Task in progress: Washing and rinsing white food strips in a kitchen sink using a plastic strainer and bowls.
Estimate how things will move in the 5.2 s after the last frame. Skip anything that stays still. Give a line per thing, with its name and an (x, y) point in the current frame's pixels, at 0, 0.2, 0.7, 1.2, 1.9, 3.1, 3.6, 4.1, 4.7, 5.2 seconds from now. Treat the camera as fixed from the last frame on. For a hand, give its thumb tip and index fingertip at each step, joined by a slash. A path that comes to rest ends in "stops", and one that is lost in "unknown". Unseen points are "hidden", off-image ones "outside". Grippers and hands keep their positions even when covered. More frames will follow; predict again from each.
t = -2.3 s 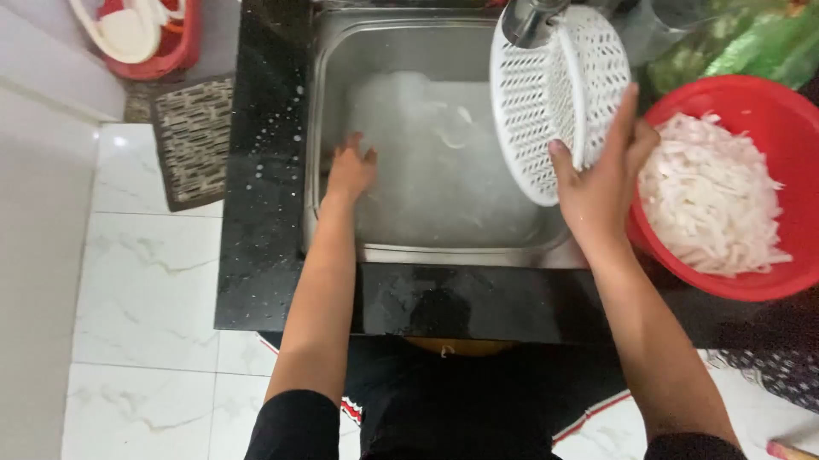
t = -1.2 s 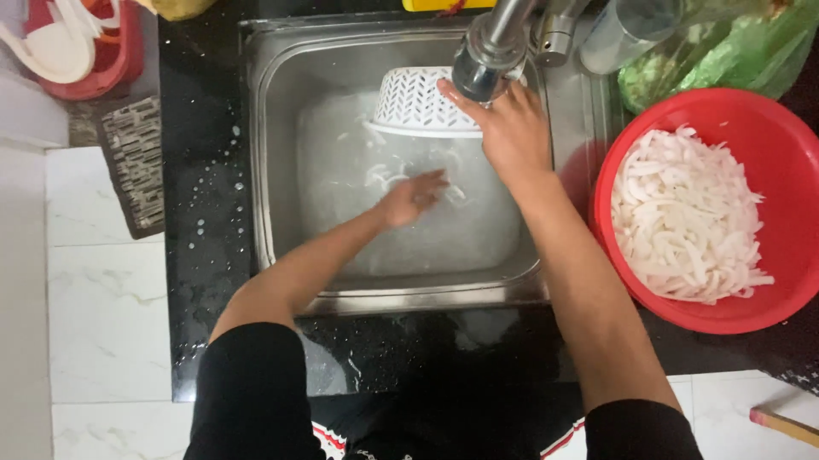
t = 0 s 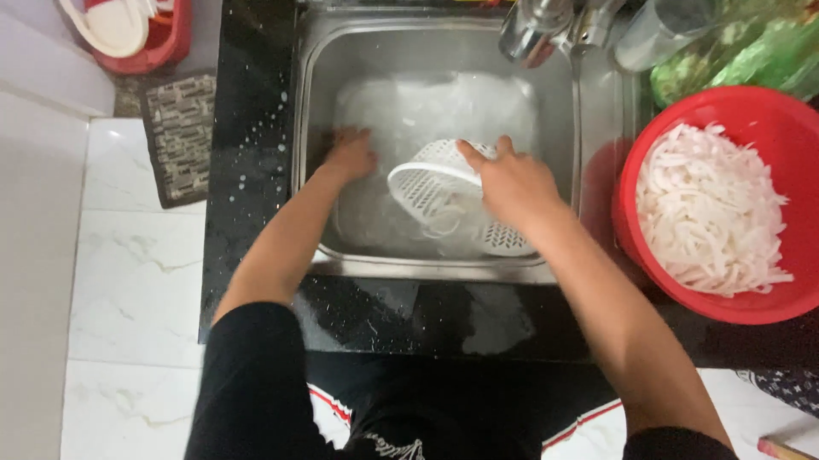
white plastic strainer basket: (461, 197) (421, 194) (430, 112) (405, 131) (405, 131) (426, 79) (420, 178) (430, 159) (453, 86) (375, 81)
left hand: (375, 157)/(368, 134) (385, 177)/(392, 149) (439, 250)/(438, 248) (382, 211)/(376, 192) (443, 227)/(447, 238) (370, 108)/(363, 96) (383, 202)/(371, 195) (370, 162)/(368, 160) (380, 122)/(368, 111) (325, 147)/(311, 133)
right hand: (492, 187)/(463, 145) (490, 168)/(452, 133) (500, 123)/(510, 124) (497, 124)/(494, 122) (430, 225)/(428, 246) (490, 109)/(498, 111) (493, 198)/(497, 193) (510, 176)/(511, 172) (518, 108)/(527, 105) (512, 132)/(528, 136)

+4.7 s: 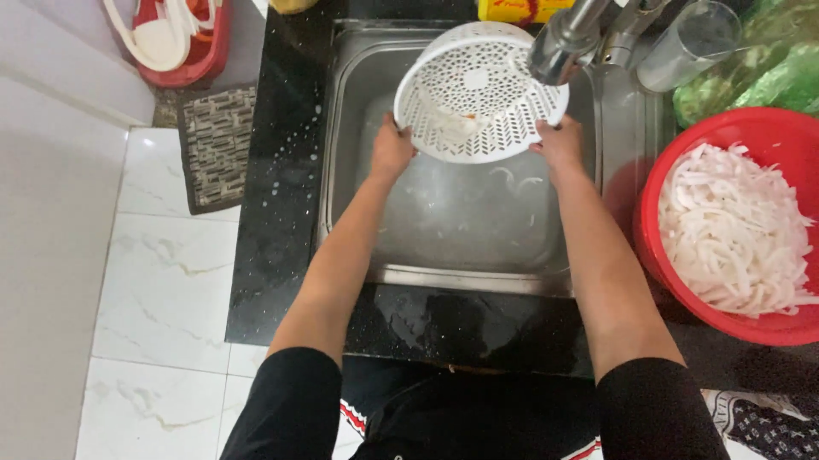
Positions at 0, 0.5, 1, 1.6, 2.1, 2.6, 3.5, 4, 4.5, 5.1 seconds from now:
white plastic strainer basket: (480, 93) (409, 86) (404, 104) (398, 89) (421, 62) (482, 101) (477, 106) (475, 124) (472, 135) (464, 145)
left hand: (407, 128)/(395, 118) (353, 150)/(341, 137) (358, 162)/(333, 137) (353, 160)/(323, 135) (375, 132)/(357, 107) (428, 136)/(420, 133) (425, 144)/(422, 140) (421, 167)/(423, 169) (424, 172)/(425, 172) (414, 180)/(408, 178)
right hand: (539, 119)/(549, 117) (532, 143)/(548, 147) (556, 167)/(533, 181) (539, 146)/(528, 155) (495, 98)/(493, 100) (527, 140)/(531, 145) (533, 127)/(538, 132) (542, 151)/(547, 156) (542, 157)/(546, 163) (538, 168)/(544, 172)

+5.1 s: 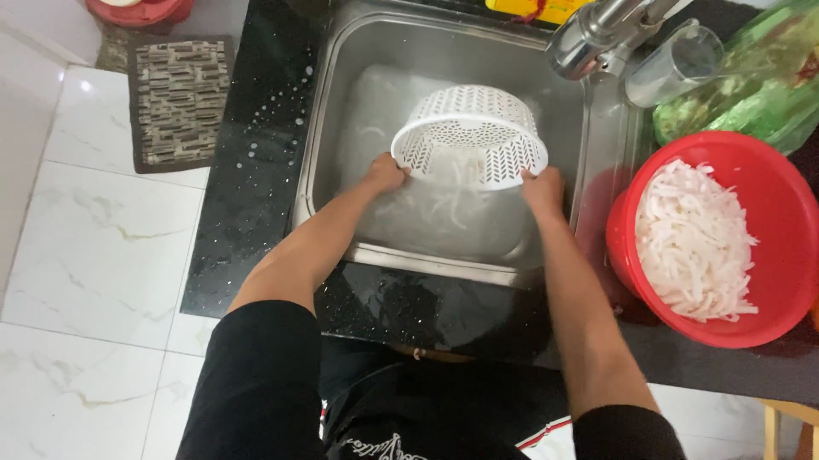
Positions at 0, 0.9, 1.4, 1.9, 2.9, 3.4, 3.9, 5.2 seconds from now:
white plastic strainer basket: (468, 138) (525, 77) (508, 79) (527, 89) (558, 76) (475, 94) (417, 88) (417, 79)
left hand: (403, 168)/(395, 165) (395, 97)/(407, 109) (400, 157)/(390, 140) (374, 128)/(371, 110) (434, 174)/(430, 157) (382, 158)/(373, 139) (369, 62)/(379, 31) (351, 51)/(379, 26)
right hand: (527, 171)/(531, 176) (567, 130)/(570, 131) (575, 115)/(578, 119) (596, 127)/(601, 123) (639, 92)/(643, 93) (532, 102)/(539, 76) (476, 75)/(461, 42) (468, 201)/(476, 200)

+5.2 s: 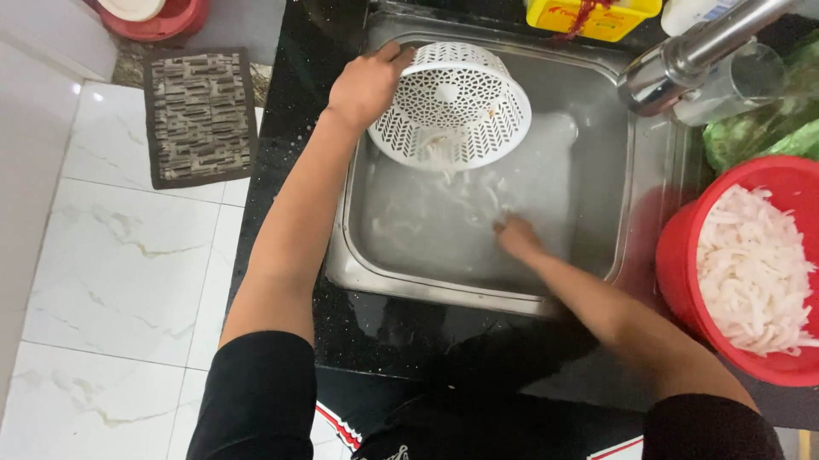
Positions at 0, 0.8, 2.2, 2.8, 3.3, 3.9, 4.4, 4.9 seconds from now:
right hand: (495, 223)/(503, 221) (471, 180)/(472, 182) (410, 273)/(412, 270) (431, 256)/(417, 242) (444, 261)/(450, 259) (464, 192)/(478, 201) (433, 175)/(430, 175) (442, 140)/(434, 120)

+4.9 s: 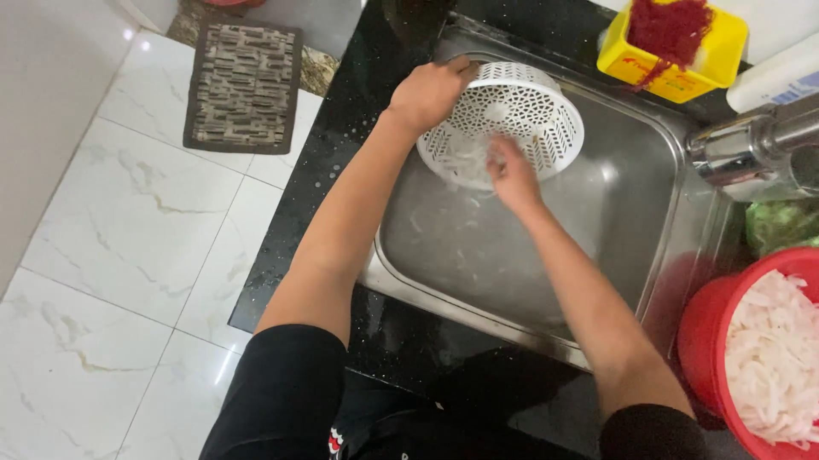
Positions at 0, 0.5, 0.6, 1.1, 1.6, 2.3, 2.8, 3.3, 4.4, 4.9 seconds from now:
right hand: (491, 161)/(488, 140) (505, 150)/(504, 122) (487, 192)/(480, 193) (537, 143)/(526, 143) (531, 241)/(539, 242) (512, 306)/(522, 304) (464, 276)/(462, 281) (455, 233)/(453, 235) (487, 238)/(482, 247) (472, 246)/(465, 253)

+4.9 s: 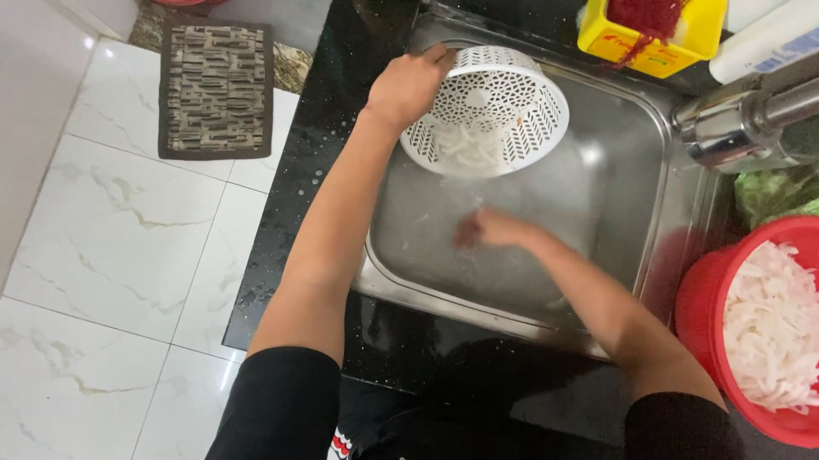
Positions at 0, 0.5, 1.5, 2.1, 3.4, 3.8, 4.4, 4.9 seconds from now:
white plastic strainer basket: (484, 111) (474, 127) (456, 118) (446, 97) (491, 87) (447, 118) (439, 111) (454, 113)
round black sink stopper: hidden hidden hidden (593, 158) (621, 207) (544, 216) (514, 260) (511, 276)
left hand: (418, 78)/(451, 55) (424, 73)/(428, 73) (380, 185)/(349, 145) (374, 172)/(326, 138) (402, 159)/(389, 137) (373, 182)/(354, 147) (366, 181)/(349, 147) (371, 178)/(363, 148)
right hand: (461, 240)/(455, 247) (510, 133)/(496, 123) (509, 202)/(510, 196) (594, 167)/(589, 161) (629, 209)/(631, 213) (553, 216)/(549, 216) (513, 258)/(520, 264) (519, 276)/(519, 277)

